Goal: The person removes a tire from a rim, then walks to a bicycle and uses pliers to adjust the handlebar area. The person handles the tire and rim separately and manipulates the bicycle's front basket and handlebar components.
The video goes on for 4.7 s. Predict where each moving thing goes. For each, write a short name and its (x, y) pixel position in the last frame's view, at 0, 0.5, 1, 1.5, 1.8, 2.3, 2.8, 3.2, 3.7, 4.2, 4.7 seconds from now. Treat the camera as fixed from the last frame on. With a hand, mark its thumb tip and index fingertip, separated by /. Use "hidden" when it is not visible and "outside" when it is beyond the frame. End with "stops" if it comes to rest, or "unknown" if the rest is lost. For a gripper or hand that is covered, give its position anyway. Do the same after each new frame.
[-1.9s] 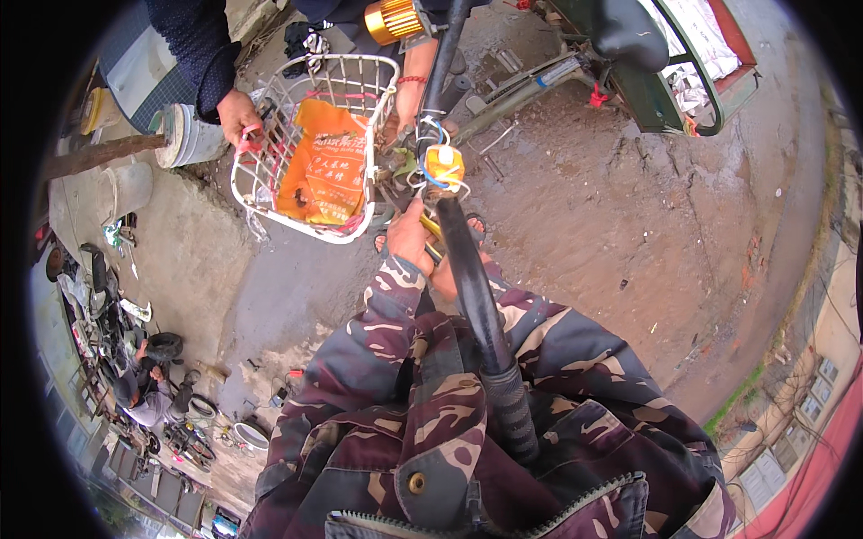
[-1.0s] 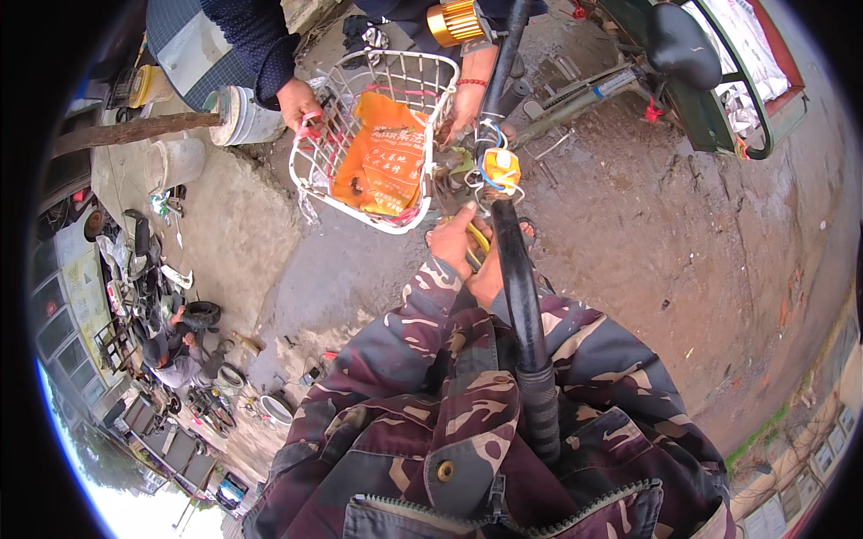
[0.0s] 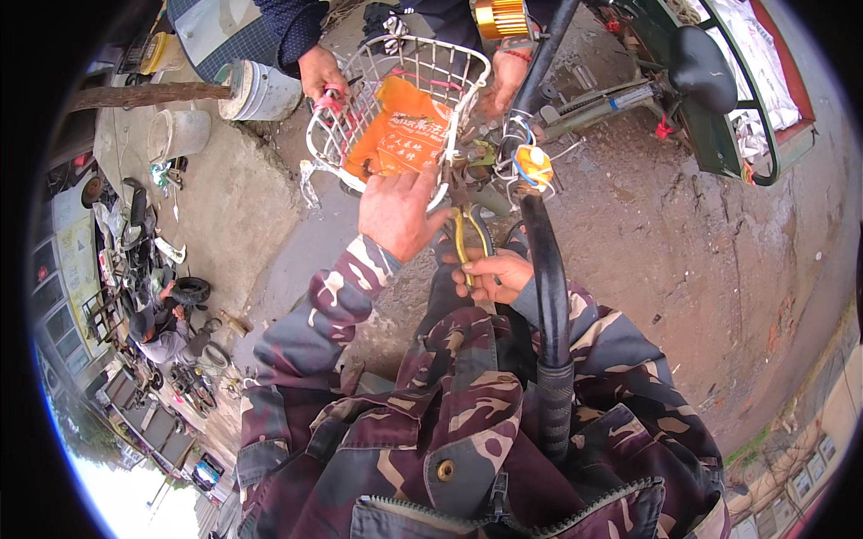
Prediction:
yellow and black pliers: (469, 229) (463, 224) (451, 218) (453, 210) (452, 210) (448, 212) (456, 216) (451, 218) (469, 214) (466, 212) (455, 226)
left hand: (445, 209)/(433, 171) (425, 187)/(418, 175) (426, 189)/(420, 176) (423, 188)/(420, 174) (422, 189)/(418, 175) (455, 236)/(436, 217) (467, 192)/(466, 203) (456, 188)/(470, 192) (441, 194)/(464, 187) (475, 196)/(471, 191) (448, 193)/(468, 198)
right hand: (467, 268)/(447, 261) (468, 262)/(445, 245) (439, 264)/(434, 254) (441, 243)/(431, 239) (438, 252)/(451, 232) (430, 253)/(457, 235) (434, 264)/(457, 229) (457, 247)/(436, 247) (470, 245)/(467, 253) (457, 249)/(480, 230) (453, 258)/(451, 266)

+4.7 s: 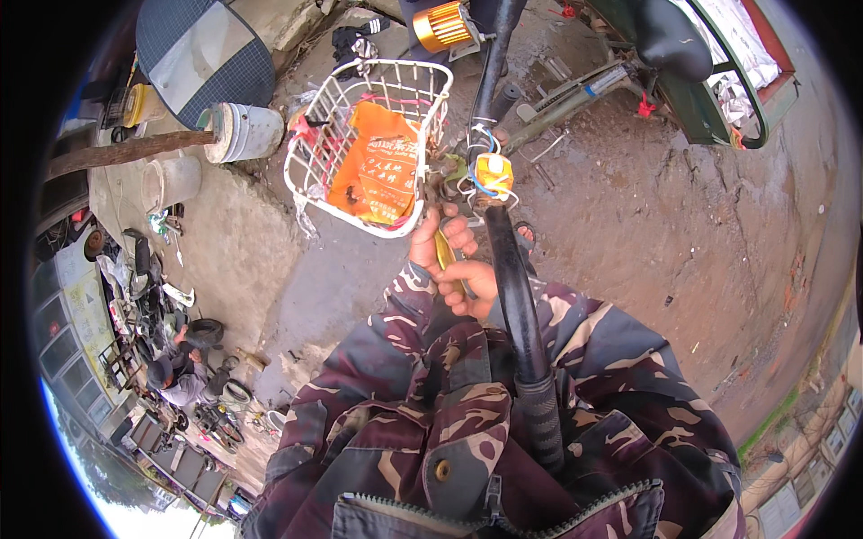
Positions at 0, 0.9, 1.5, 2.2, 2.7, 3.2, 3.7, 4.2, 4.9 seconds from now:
yellow and black pliers: (442, 243) (442, 234) (444, 226) (466, 221) (469, 235) (476, 227) (467, 229) (459, 223) (468, 228)
left hand: (430, 211)/(452, 213) (427, 210)/(451, 210) (419, 205)/(452, 208) (463, 197)/(474, 205) (452, 194)/(469, 206) (457, 213)/(468, 215) (505, 300)/(498, 286) (490, 297)/(482, 230) (378, 222)/(368, 195)
right hand: (443, 275)/(444, 283) (438, 271)/(435, 274) (449, 269)/(452, 273) (468, 260)/(487, 221) (480, 248)/(467, 264) (481, 255)/(484, 244) (474, 266)/(464, 264) (477, 265)/(460, 265) (466, 265)/(468, 261)

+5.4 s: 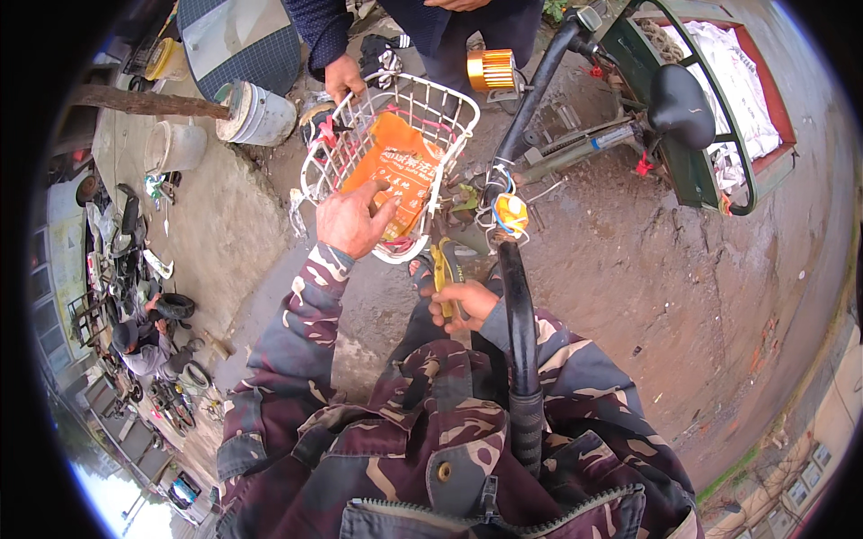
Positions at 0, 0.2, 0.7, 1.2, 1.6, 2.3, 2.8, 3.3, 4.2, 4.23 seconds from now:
yellow and black pliers: (444, 261) (437, 263) (433, 265) (434, 262) (439, 261) (464, 256) (462, 272) (583, 277) (374, 151) (376, 153)
left hand: (393, 203)/(383, 189) (389, 199)/(378, 187) (384, 197)/(377, 187) (383, 196)/(378, 187) (383, 196)/(378, 186) (393, 202)/(385, 194) (401, 206)/(390, 202) (410, 202)/(402, 201) (363, 183)/(361, 159) (357, 183)/(353, 152)
right hand: (436, 295)/(426, 294) (428, 298)/(416, 295) (426, 299)/(410, 291) (424, 297)/(411, 281) (420, 291)/(425, 278) (466, 285)/(478, 265) (457, 301)/(455, 292) (570, 309)/(563, 302) (510, 278)/(521, 208) (557, 249)/(559, 197)

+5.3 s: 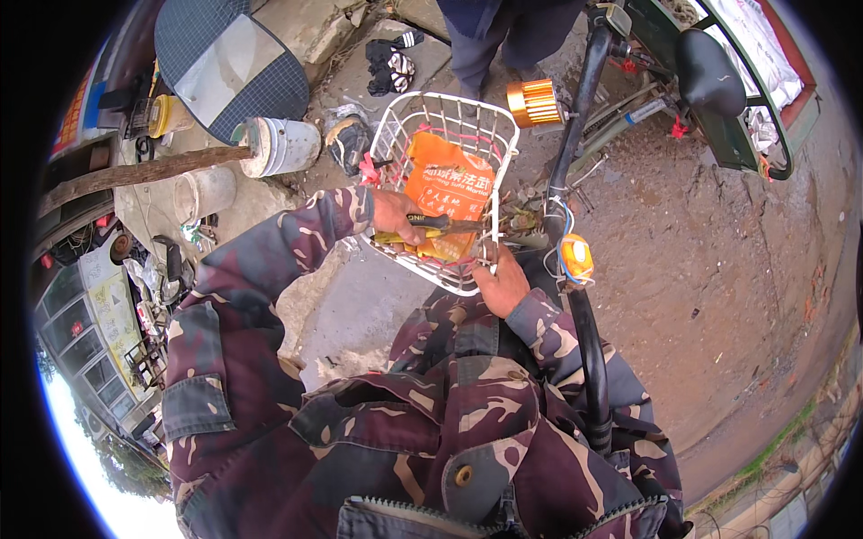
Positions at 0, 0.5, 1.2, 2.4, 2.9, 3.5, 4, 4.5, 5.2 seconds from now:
yellow and black pliers: (423, 226) (427, 221) (441, 218) (453, 195) (441, 225) (433, 231) (447, 234) (450, 233) (443, 228)
left hand: (418, 245)/(421, 241) (422, 234)/(418, 236) (416, 228)/(422, 208) (422, 180)/(446, 175) (405, 236)/(403, 223) (442, 241)/(426, 253) (423, 243)/(429, 224) (437, 261)/(429, 251) (414, 231)/(431, 212)

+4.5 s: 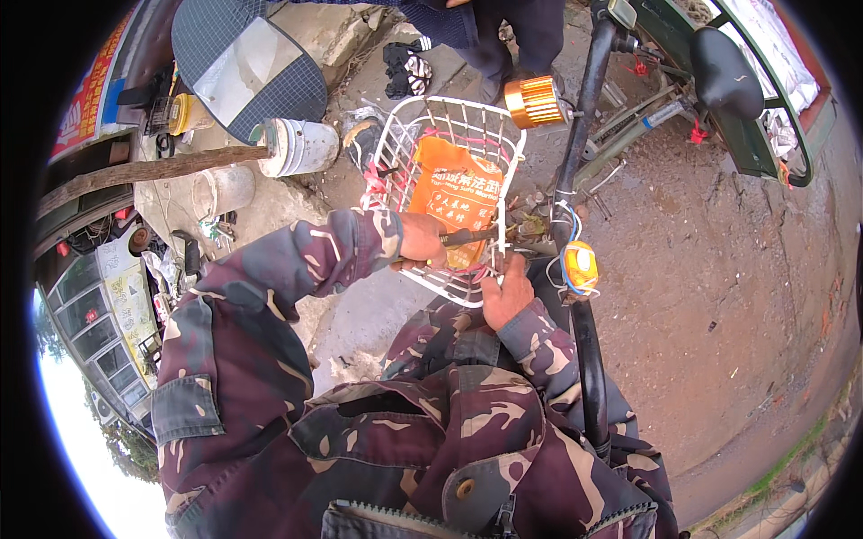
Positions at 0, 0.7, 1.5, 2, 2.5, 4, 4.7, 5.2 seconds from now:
yellow and black pliers: (456, 239) (450, 233) (443, 247) (447, 241) (456, 248) (459, 245) (392, 225) (500, 326)
white wire basket with orange bag liner: (446, 198) (448, 195) (448, 197) (449, 191) (446, 195) (439, 196) (464, 194) (450, 201)
left hand: (441, 267)/(434, 256) (420, 235)/(438, 216) (446, 265)/(431, 267) (417, 255)/(426, 236) (436, 281)/(433, 281) (445, 240)/(476, 239) (386, 248)/(433, 222) (488, 364)/(512, 341)
right hand: (490, 280)/(508, 264) (484, 285)/(499, 267) (490, 280)/(499, 266) (483, 280)/(493, 262) (486, 281)/(496, 265) (482, 273)/(488, 262) (475, 275)/(489, 256) (485, 391)/(462, 367)

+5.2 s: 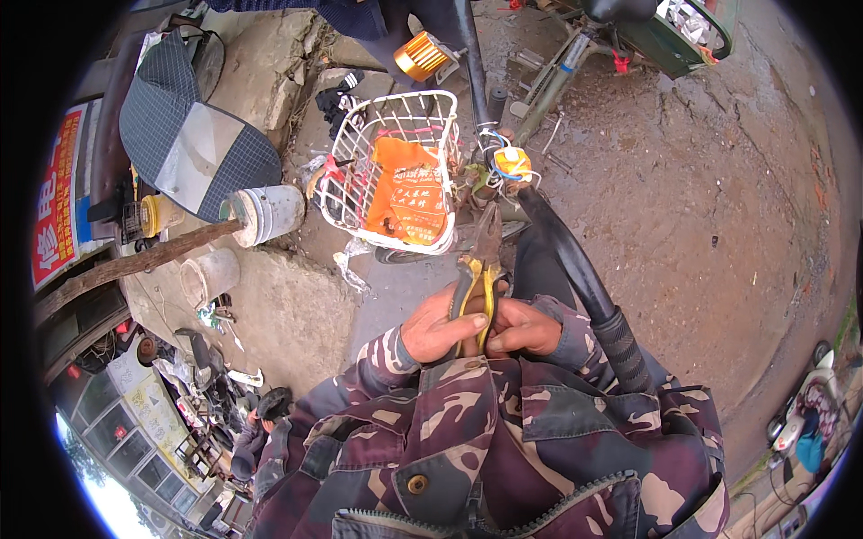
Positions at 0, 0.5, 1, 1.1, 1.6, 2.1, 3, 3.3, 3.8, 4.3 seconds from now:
yellow and black pliers: (480, 274) (490, 260) (473, 246) (472, 238) (473, 246) (470, 236) (468, 237) (469, 239) (503, 243) (494, 256)
left hand: (481, 314)/(500, 288) (454, 232)/(439, 216) (449, 235)/(434, 232) (450, 235)/(434, 232) (447, 237)/(436, 233) (443, 240)/(435, 232) (446, 237)/(434, 231) (450, 236)/(435, 233) (449, 237)/(436, 232) (439, 239)/(428, 226)
right hand: (489, 344)/(459, 330) (498, 292)/(484, 281) (474, 270)/(475, 242) (468, 272)/(475, 244) (468, 274)/(482, 242) (456, 263)/(472, 234) (464, 265)/(466, 235) (463, 258)/(472, 230) (500, 268)/(510, 231) (501, 283)/(495, 248)

